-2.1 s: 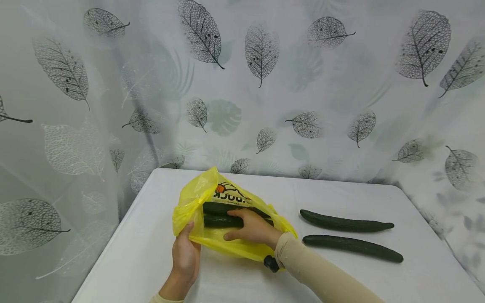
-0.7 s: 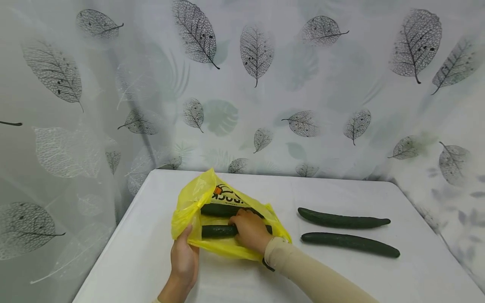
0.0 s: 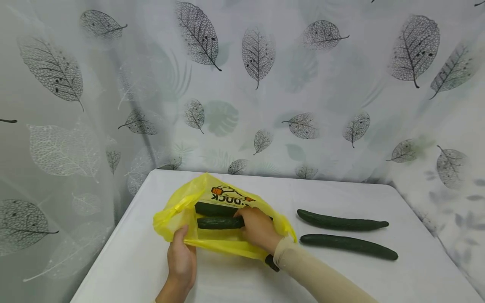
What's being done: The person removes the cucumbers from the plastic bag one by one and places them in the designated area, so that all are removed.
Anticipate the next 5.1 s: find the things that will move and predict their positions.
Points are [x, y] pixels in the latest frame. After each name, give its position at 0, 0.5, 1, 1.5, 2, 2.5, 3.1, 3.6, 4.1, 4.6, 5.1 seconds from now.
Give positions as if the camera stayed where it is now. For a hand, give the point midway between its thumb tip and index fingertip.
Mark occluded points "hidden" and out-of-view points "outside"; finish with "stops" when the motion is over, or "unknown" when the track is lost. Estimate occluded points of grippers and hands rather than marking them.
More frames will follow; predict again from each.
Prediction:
yellow plastic bag: [224, 219] [222, 220] [224, 220] [225, 221] [228, 222] stops
slender green cucumber: [231, 223] [231, 221] [229, 220] [233, 212] [257, 194] [292, 178] [323, 174] [326, 195] [331, 206] [336, 210] [335, 219]
right hand: [241, 223] [244, 220] [240, 221] [242, 217] [255, 203] [283, 186] [320, 180] [328, 200] [338, 210] [344, 212] [342, 218]

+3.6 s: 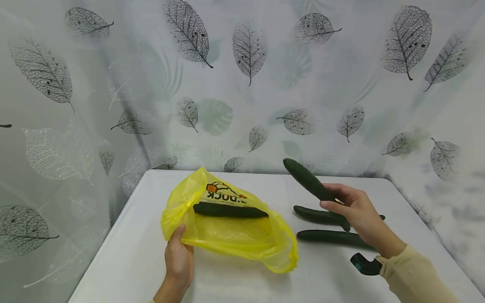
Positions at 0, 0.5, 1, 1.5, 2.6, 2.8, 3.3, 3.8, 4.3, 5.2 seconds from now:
slender green cucumber: [318, 191] [324, 202] [329, 205] [328, 214] [333, 225] [333, 225] [338, 226] stops
right hand: [322, 195] [333, 206] [339, 208] [337, 214] [340, 224] [340, 224] [335, 208] [318, 206] [305, 211] [269, 218]

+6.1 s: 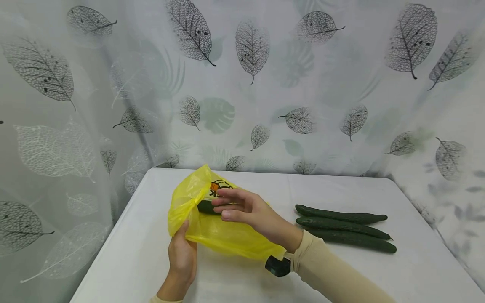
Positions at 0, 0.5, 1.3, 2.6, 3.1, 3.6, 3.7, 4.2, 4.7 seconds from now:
thick green cucumber: [227, 209] [227, 209] [228, 209] [230, 213] [228, 216] [226, 218] [226, 219] [224, 221] [223, 221]
left hand: [188, 212] [188, 212] [189, 212] [190, 214] [191, 215] [184, 214] [184, 213] [180, 213] [175, 213]
right hand: [222, 203] [218, 207] [223, 210] [232, 214] [235, 214] [241, 221] stops

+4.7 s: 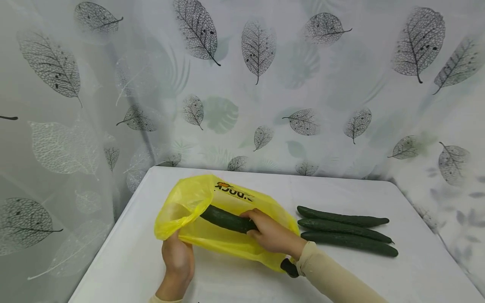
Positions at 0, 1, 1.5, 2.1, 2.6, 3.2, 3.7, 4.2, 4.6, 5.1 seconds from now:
thick green cucumber: [226, 221] [219, 228] [218, 228] [234, 195] [287, 159] [318, 166] [326, 197] [337, 226] [335, 242] [334, 250]
left hand: [179, 212] [170, 211] [169, 212] [166, 212] [165, 214] [167, 215] [168, 216] [170, 215] [169, 216] [172, 220]
right hand: [245, 224] [244, 231] [243, 234] [252, 217] [285, 181] [325, 185] [343, 205] [353, 230] [353, 245] [353, 251]

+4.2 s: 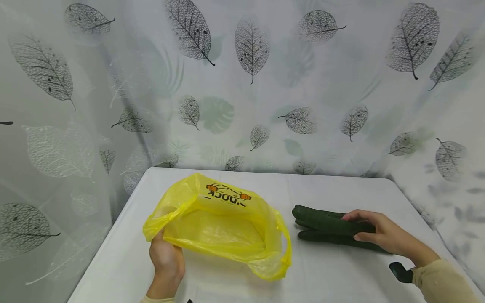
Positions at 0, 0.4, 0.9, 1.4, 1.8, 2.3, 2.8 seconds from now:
thick green cucumber: [333, 225] [332, 240] [331, 248] [328, 250] [328, 250] [329, 252] [330, 253]
left hand: [165, 216] [165, 217] [168, 221] [167, 220] [166, 221] [153, 223] [145, 200]
right hand: [349, 228] [350, 243] [350, 250] [350, 251] [350, 252] [351, 255] [347, 256]

